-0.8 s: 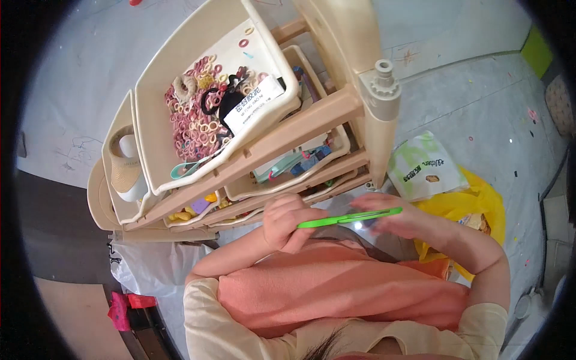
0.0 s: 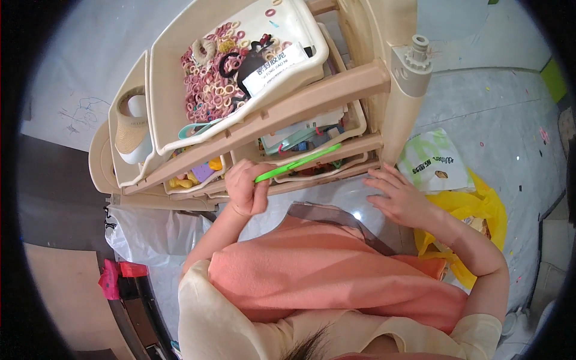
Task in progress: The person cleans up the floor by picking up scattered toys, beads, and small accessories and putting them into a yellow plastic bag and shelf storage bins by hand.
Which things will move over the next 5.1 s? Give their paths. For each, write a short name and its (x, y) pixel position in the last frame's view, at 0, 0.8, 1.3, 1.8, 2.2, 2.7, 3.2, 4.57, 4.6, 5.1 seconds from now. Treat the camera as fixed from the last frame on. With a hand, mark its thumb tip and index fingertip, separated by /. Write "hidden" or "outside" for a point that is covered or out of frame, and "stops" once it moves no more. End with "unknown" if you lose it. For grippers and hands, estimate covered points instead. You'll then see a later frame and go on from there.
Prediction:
white and green printed bag: (432, 162) (432, 162) (432, 162) (432, 162) (438, 159) (468, 149) (466, 134) hidden hidden hidden
yellow plastic bag: (468, 216) (468, 216) (468, 216) (467, 231) (478, 227) (464, 224) stops
left hand: (260, 174)/(265, 168) (183, 169)/(179, 168) (288, 190)/(287, 176) (416, 214)/(426, 205) (427, 178)/(429, 173) (476, 116)/(471, 116) unknown
right hand: (382, 205)/(374, 200) (383, 205)/(380, 199) (455, 155)/(459, 156) (487, 209)/(486, 204) (455, 210)/(458, 206) (458, 184)/(470, 161) (506, 173)/(468, 150) (533, 192)/(533, 197) (533, 205)/(534, 211) (491, 223)/(500, 216)

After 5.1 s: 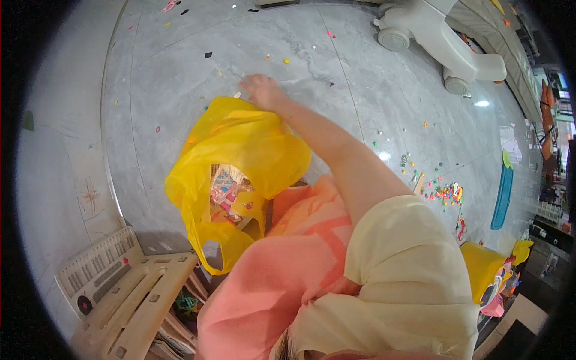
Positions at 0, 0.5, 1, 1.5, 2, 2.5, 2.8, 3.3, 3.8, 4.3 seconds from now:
yellow plastic bag: (234, 171) (234, 171) (219, 180) (219, 169) (225, 177) (228, 172) (235, 168) stops
small white piece: (238, 94) (213, 99) (175, 109) hidden hidden hidden hidden hidden hidden hidden
left hand: outside (203, 247)/(191, 219) (180, 230)/(176, 199) (206, 240)/(195, 202) (237, 273)/(243, 260) (138, 149)/(139, 150) (173, 131)/(158, 134) (159, 135)/(148, 140) (183, 120)/(170, 118) (198, 116)/(193, 116)
right hand: (250, 99)/(242, 85) (252, 104)/(250, 103) (179, 104)/(171, 102) (208, 170)/(194, 172) (287, 175)/(255, 157) (290, 149)/(286, 143) (327, 100)/(328, 89) (385, 119)/(396, 122) (395, 113)/(418, 116) (426, 121)/(438, 125)

